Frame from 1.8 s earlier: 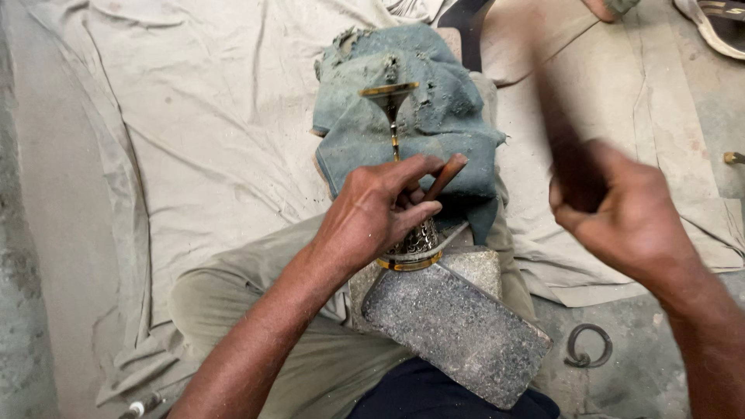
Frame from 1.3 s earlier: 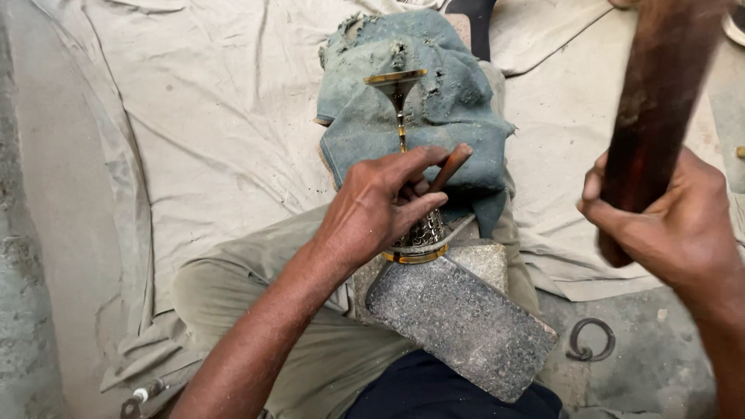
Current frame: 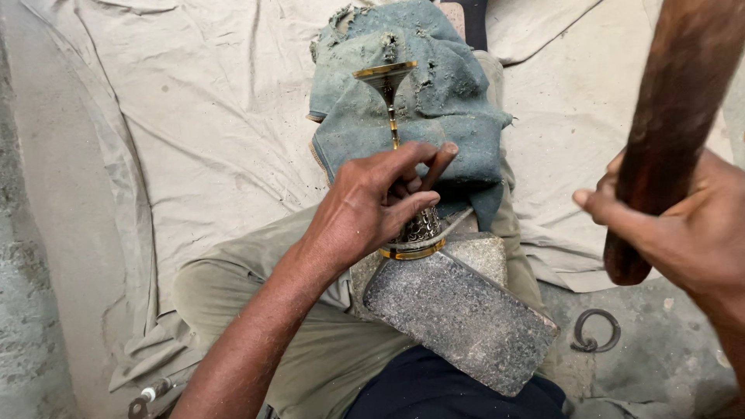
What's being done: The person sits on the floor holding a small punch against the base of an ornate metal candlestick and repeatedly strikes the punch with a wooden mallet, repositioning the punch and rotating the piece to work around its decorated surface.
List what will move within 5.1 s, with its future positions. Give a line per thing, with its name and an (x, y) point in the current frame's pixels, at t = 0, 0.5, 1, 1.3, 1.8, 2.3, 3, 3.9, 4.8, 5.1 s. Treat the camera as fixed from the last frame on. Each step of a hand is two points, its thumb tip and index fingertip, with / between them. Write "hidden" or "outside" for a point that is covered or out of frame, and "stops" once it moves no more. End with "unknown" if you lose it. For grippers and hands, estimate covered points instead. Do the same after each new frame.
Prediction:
wooden mallet stick: (672, 122) (570, 182) (583, 201) (533, 229) (527, 230) (533, 237) (622, 142) (591, 164) (642, 217) (617, 290)
small rusty metal punch: (433, 173) (439, 176) (327, 193) (254, 281) (433, 273) (441, 273) (420, 188) (430, 193) (411, 209) (303, 197)
ornate goblet-shaped metal candlestick: (397, 149) (397, 149) (397, 149) (397, 149) (410, 168) (412, 167) (392, 156) stops
left hand: (437, 204)/(440, 152) (437, 205)/(441, 158) (337, 215)/(307, 174) (262, 285)/(258, 271) (405, 292)/(426, 257) (420, 287)/(435, 259) (432, 209)/(423, 165) (438, 218)/(438, 167) (411, 222)/(413, 185) (317, 204)/(305, 180)
right hand: (591, 212)/(616, 196) (591, 219)/(608, 209) (549, 240)/(558, 231) (507, 254)/(513, 245) (505, 253)/(512, 243) (508, 254)/(514, 243) (574, 227)/(587, 178) (600, 223)/(608, 146) (599, 272)/(613, 240) (533, 297)/(547, 279)

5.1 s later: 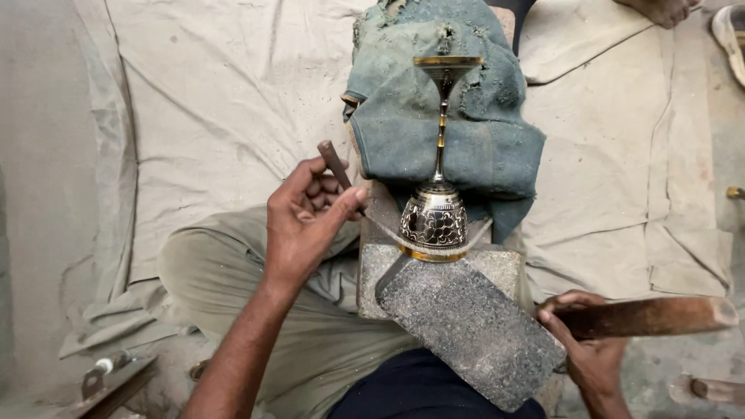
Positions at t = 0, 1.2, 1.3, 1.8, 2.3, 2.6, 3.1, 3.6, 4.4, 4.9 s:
wooden mallet stick: (629, 319) (586, 89) (585, 99) (557, 132) (632, 11) (561, 20) (478, 127) (581, 20) (490, 79) (564, 81)
small rusty metal punch: (345, 180) (419, 181) (420, 188) (416, 186) (419, 182) (421, 180) (417, 181) (416, 183) (418, 188) (401, 194)
left hand: (360, 190)/(349, 163) (433, 214)/(421, 157) (432, 216)/(421, 162) (430, 215)/(420, 156) (431, 210)/(418, 152) (431, 211)/(420, 154) (429, 209)/(412, 159) (430, 209)/(413, 158) (430, 214)/(412, 163) (422, 220)/(405, 166)
right hand: (543, 315)/(559, 299) (645, 164)/(642, 98) (649, 182)/(621, 125) (637, 172)/(614, 132) (612, 141)/(624, 100) (576, 131)/(579, 82) (566, 157)/(545, 120) (571, 147)/(588, 100) (576, 166)/(572, 124) (554, 187)/(568, 160)

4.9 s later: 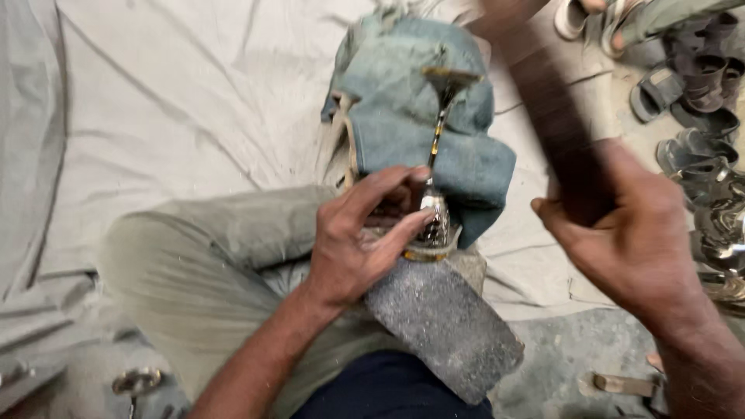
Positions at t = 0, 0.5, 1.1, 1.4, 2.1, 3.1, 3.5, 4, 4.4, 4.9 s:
wooden mallet stick: (553, 116) (617, 246) (580, 268) (611, 266) (664, 271) (574, 246) (668, 264) (628, 258) (588, 248) (566, 300)
small rusty metal punch: (416, 196) (470, 228) (466, 235) (469, 231) (469, 227) (463, 223) (461, 223) (457, 223) (445, 226) (235, 263)
left hand: (431, 219)/(423, 170) (460, 255)/(488, 215) (454, 255)/(485, 221) (460, 253)/(489, 216) (462, 253)/(489, 207) (451, 249)/(481, 205) (453, 247)/(479, 203) (447, 248)/(475, 201) (443, 241)/(465, 210) (236, 272)/(228, 257)
right hand: (537, 200)/(551, 179) (564, 301)/(580, 283) (579, 296)/(596, 277) (579, 289)/(597, 275) (582, 277)/(600, 264) (584, 280)/(600, 253) (594, 269)/(612, 260) (584, 271)/(600, 247) (584, 291)/(598, 277) (531, 286)/(544, 287)

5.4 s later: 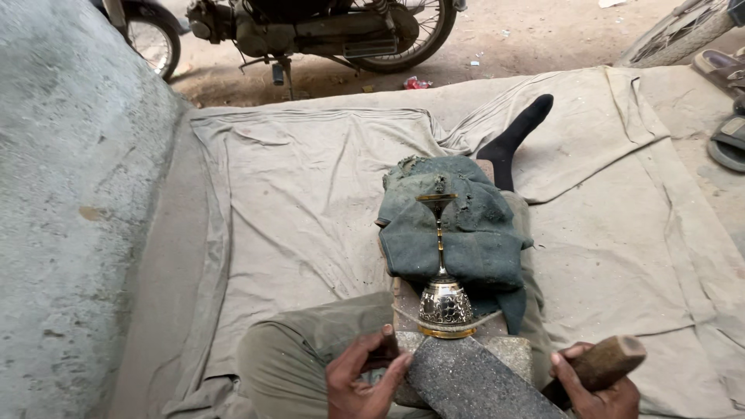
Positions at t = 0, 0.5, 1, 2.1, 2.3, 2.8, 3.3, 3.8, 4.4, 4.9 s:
wooden mallet stick: (594, 370) (623, 386) (596, 317) (548, 258) (551, 250) (513, 235) (513, 244) (554, 267) (530, 244) (543, 269)
small rusty metal punch: (390, 345) (405, 318) (466, 274) (456, 286) (454, 283) (452, 281) (454, 282) (457, 283) stops
left hand: (404, 358)/(389, 328) (418, 331)/(410, 316) (471, 297)/(469, 261) (473, 295)/(456, 269) (470, 297)/(450, 267) (469, 297)/(450, 266) (468, 295)/(451, 263) (469, 295)/(456, 266) (467, 296)/(458, 259) (467, 299)/(462, 266)
right hand: (559, 360)/(569, 356) (578, 376)/(586, 370) (567, 357)/(577, 345) (607, 289)/(590, 254) (588, 272)/(573, 232) (589, 273)/(574, 244) (573, 277)/(556, 250) (579, 278)/(560, 244) (585, 287)/(569, 259) (577, 290)/(561, 251)

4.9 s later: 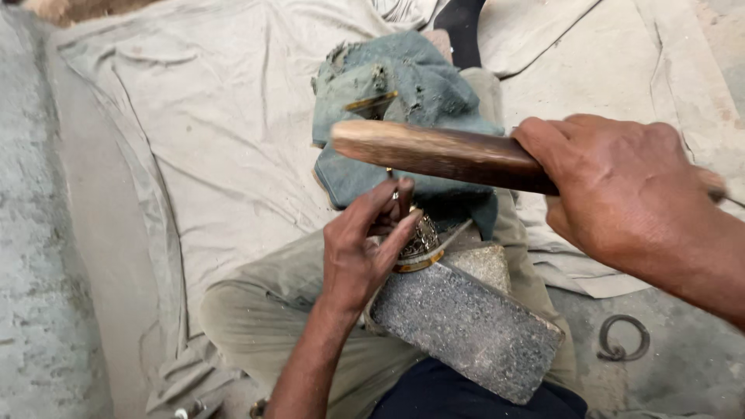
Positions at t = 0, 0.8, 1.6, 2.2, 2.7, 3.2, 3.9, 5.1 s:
wooden mallet stick: (506, 163) (473, 172) (531, 107) (510, 60) (472, 133) (558, 62) (509, 119) (514, 134)
small rusty metal punch: (404, 204) (375, 217) (373, 191) (380, 180) (392, 182) (396, 180) (395, 178) (388, 178)
left hand: (416, 220)/(401, 181) (397, 216)/(379, 213) (389, 213)/(376, 179) (395, 211)/(381, 161) (399, 214)/(392, 166) (403, 212)/(391, 165) (402, 209)/(393, 162) (399, 206)/(384, 162)
right hand: (551, 183)/(530, 134) (536, 160)/(524, 135) (567, 174)/(573, 151) (500, 136)/(504, 101) (516, 153)/(511, 129) (558, 154)/(564, 130) (560, 159)/(552, 128) (570, 156)/(566, 133)

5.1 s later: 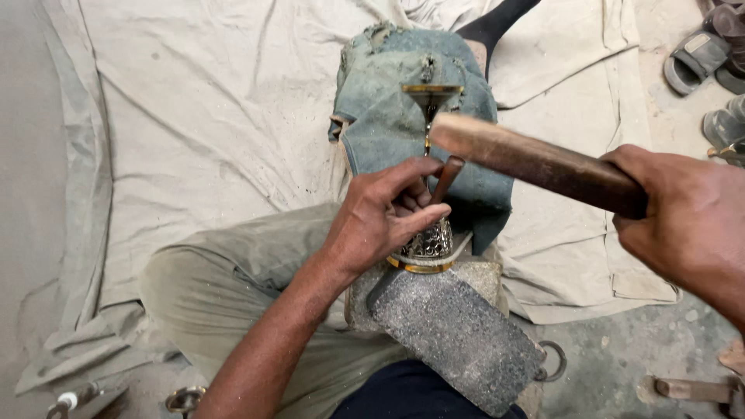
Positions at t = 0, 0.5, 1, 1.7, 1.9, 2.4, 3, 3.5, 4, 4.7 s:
wooden mallet stick: (559, 171) (558, 158) (578, 171) (648, 228) (599, 246) (597, 241) (617, 236) (579, 240) (631, 220) (669, 217)
small rusty metal punch: (443, 184) (441, 184) (444, 192) (494, 226) (489, 224) (488, 224) (488, 221) (486, 220) (507, 216) (487, 219)
left hand: (446, 215)/(445, 166) (444, 214)/(444, 165) (446, 220)/(449, 169) (484, 257)/(500, 218) (482, 255)/(493, 218) (477, 254)/(496, 210) (477, 250)/(492, 207) (474, 249)/(489, 204) (503, 241)/(520, 191) (479, 246)/(494, 197)
right hand: (608, 204)/(610, 183) (602, 198)/(608, 179) (616, 225)/(620, 193) (586, 289)/(601, 259) (574, 298)/(594, 270) (581, 306)/(602, 284) (595, 283)/(610, 269) (591, 291)/(605, 266) (624, 288)/(628, 252) (598, 277)/(617, 263)

